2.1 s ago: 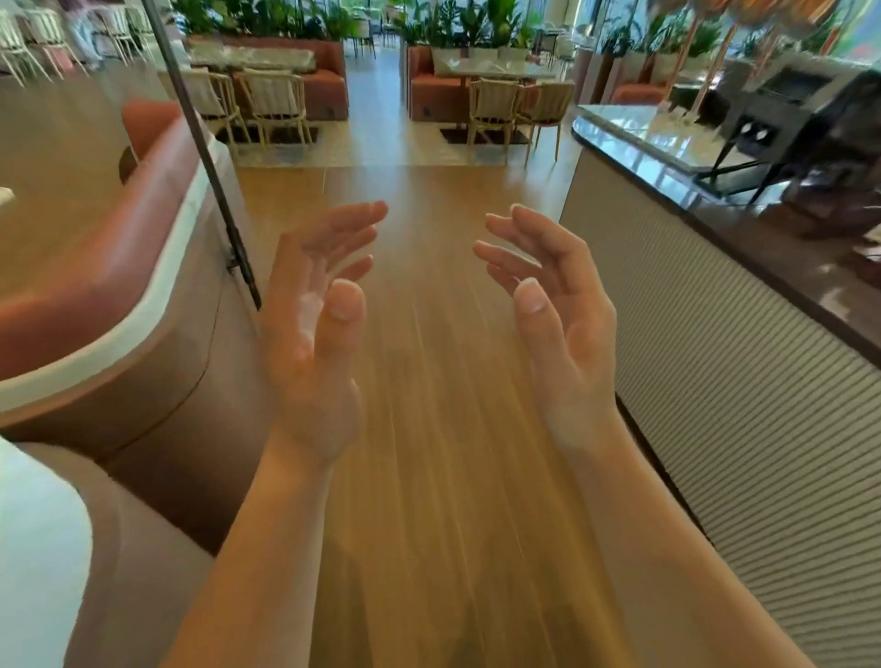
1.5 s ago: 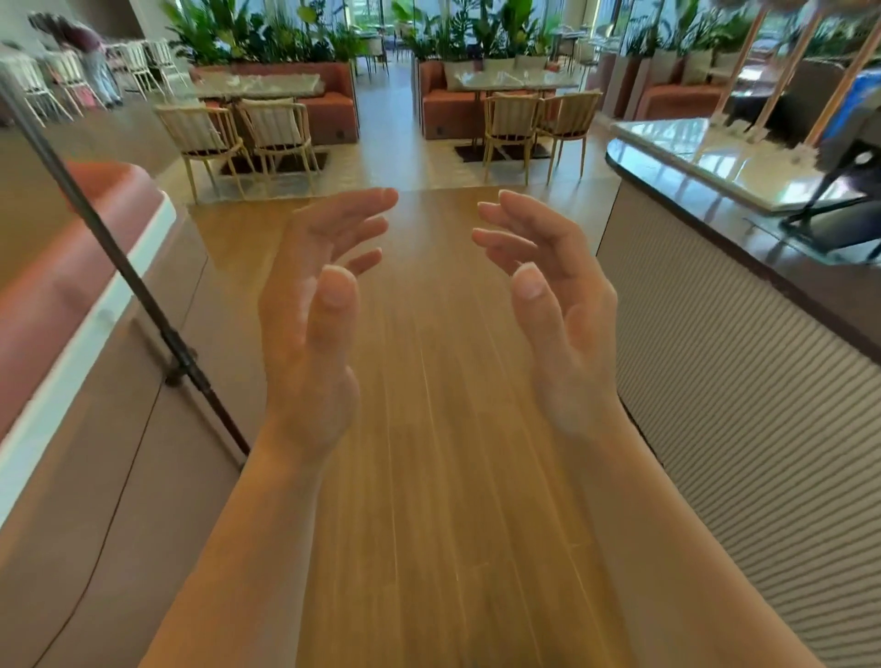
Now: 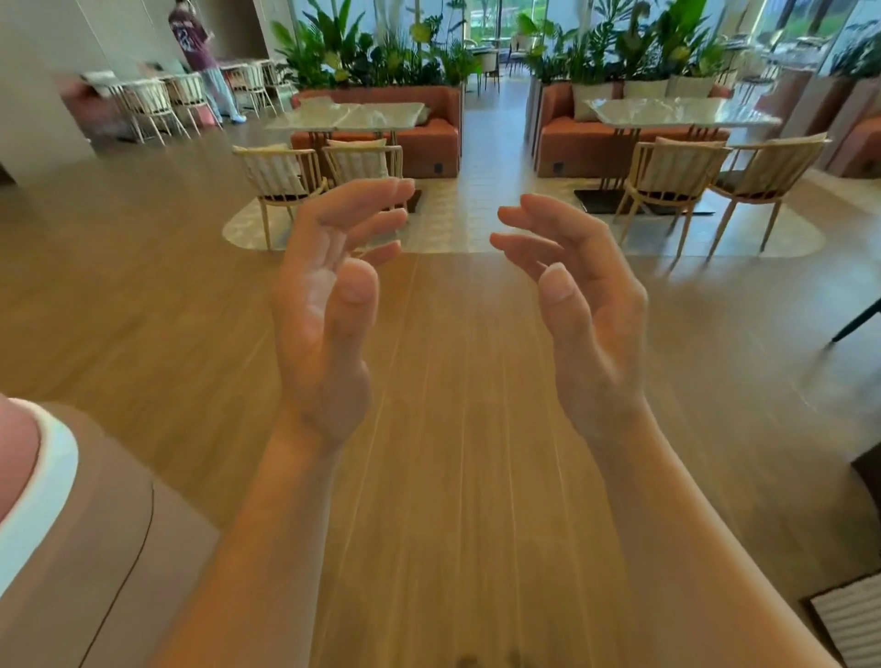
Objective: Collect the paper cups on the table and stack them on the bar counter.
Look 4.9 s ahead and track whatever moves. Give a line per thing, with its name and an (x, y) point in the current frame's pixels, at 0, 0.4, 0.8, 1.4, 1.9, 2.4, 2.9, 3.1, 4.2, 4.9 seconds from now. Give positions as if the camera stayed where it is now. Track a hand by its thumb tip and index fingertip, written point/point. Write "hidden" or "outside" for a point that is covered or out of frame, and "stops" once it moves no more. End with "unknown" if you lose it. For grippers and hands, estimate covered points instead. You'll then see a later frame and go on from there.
left hand: (362, 236)/(390, 189) (372, 133)/(383, 127) (368, 67)/(379, 71) (540, 52)/(550, 54) (669, 51)/(681, 54) (751, 18)/(766, 19) (853, 25)/(866, 28) outside outside outside
right hand: (550, 250)/(528, 205) (462, 144)/(457, 140) (429, 81)/(432, 82) (582, 64)/(589, 66) (710, 61)/(720, 67) (793, 25)/(812, 27) outside outside outside outside

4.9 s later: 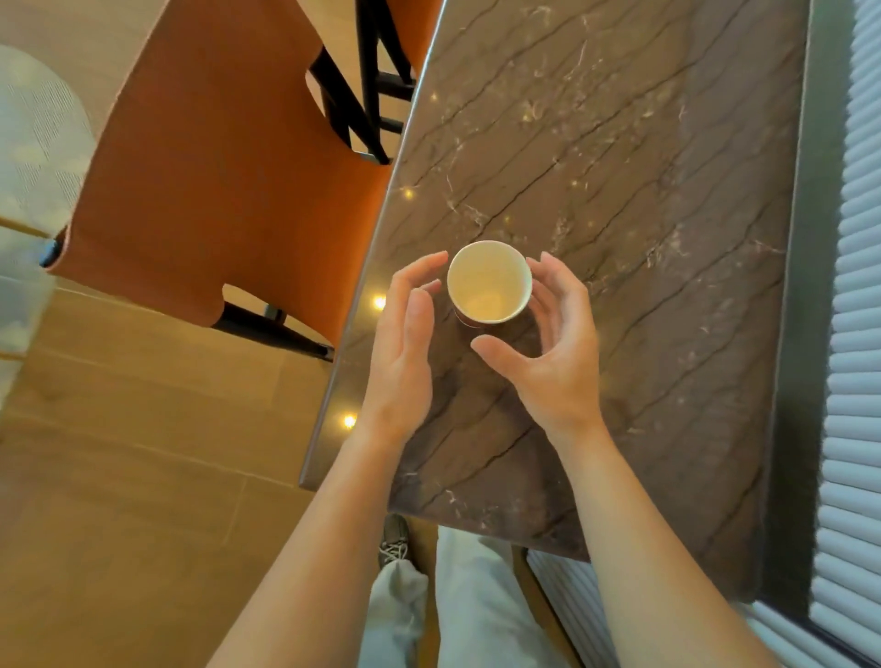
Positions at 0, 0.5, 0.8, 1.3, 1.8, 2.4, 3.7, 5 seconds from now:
single red paper cup: (489, 285) (653, 83) hidden hidden hidden hidden hidden hidden
right hand: (469, 334)/(534, 259) (503, 101)/outside unknown

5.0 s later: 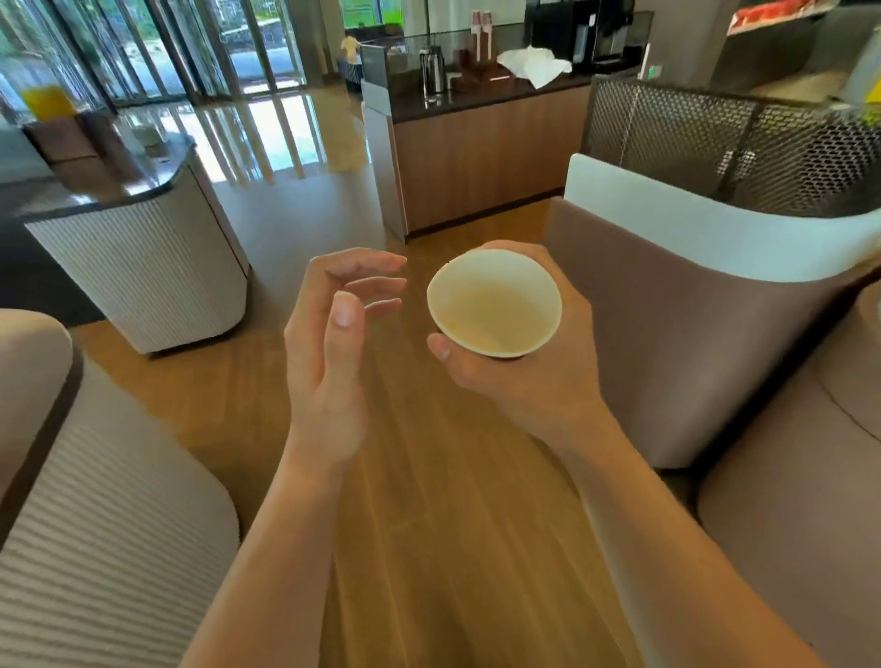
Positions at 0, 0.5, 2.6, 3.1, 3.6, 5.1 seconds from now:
single red paper cup: (494, 304) (447, 186) (596, 59) (648, 65) (714, 74) (711, 161)
left hand: (347, 270)/(379, 253) (374, 149)/(388, 157) unknown
right hand: (435, 333)/(484, 246) (413, 185)/(435, 151) (580, 55)/(598, 44) unknown

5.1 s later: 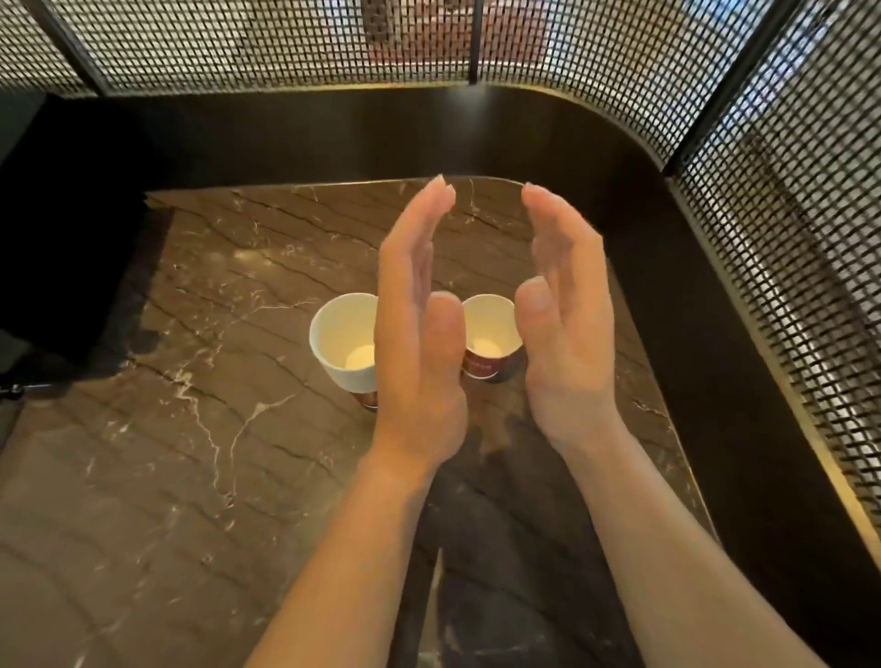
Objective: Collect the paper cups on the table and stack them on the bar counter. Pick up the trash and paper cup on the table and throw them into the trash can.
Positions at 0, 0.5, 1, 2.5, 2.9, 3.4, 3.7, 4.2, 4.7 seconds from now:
stack of red paper cups: (348, 346) (348, 346) (388, 290) (440, 288) (332, 334) (334, 347) (330, 361) (330, 361) hidden

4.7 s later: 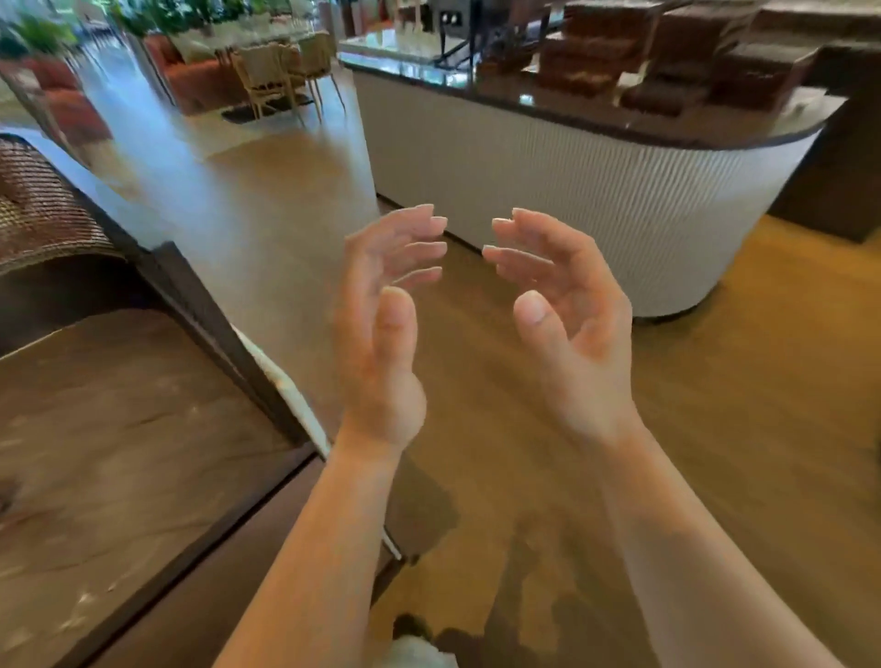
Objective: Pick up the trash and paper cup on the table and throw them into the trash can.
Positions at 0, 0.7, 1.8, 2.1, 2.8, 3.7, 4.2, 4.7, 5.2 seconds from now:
left hand: (402, 249)/(423, 210) (482, 67)/(492, 70) (433, 9)/(424, 15) (365, 6)/(358, 11) outside/(292, 1) outside (143, 5)/(135, 11) outside/(84, 7) (7, 16)/outside
right hand: (525, 273)/(514, 223) (556, 85)/(554, 82) (464, 21)/(451, 26) (391, 19)/(382, 22) (316, 6)/(306, 7) outside/(189, 1) (156, 12)/(146, 15) (104, 6)/(91, 11) (17, 20)/outside

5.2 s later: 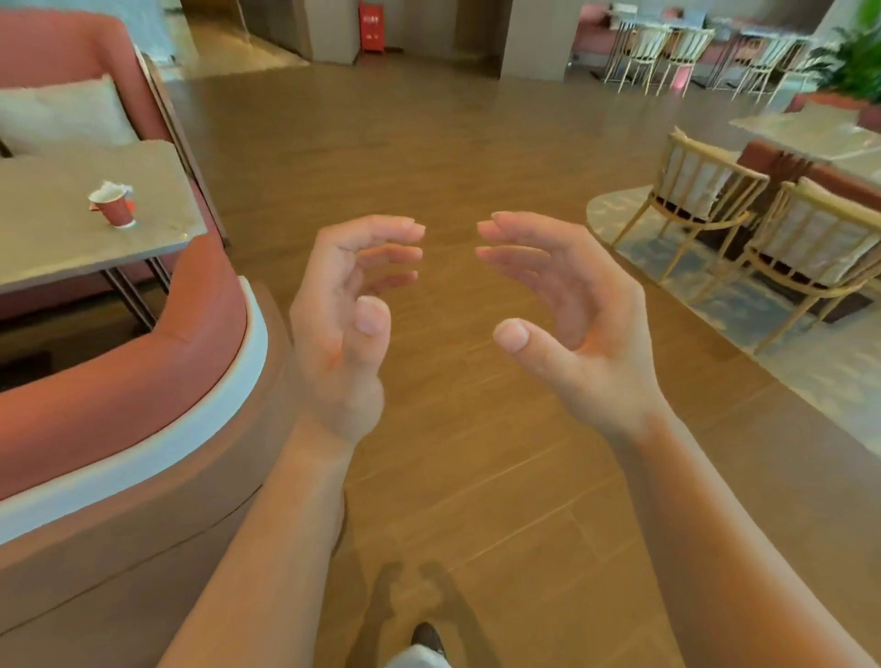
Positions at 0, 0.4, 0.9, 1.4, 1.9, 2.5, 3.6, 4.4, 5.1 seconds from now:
left hand: (371, 267)/(399, 220) (395, 119)/(394, 124) (392, 21)/(376, 31) (265, 13)/(252, 26) outside (89, 4)/(83, 6) (84, 163)/(79, 183) (83, 185)/(93, 197) (76, 169)/(86, 174)
right hand: (508, 294)/(506, 223) (452, 141)/(450, 118) (419, 41)/(406, 34) (295, 25)/(281, 20) (198, 8)/outside (112, 4)/(91, 3) (84, 159)/(76, 172) (86, 172)/(79, 181) (82, 163)/(76, 170)

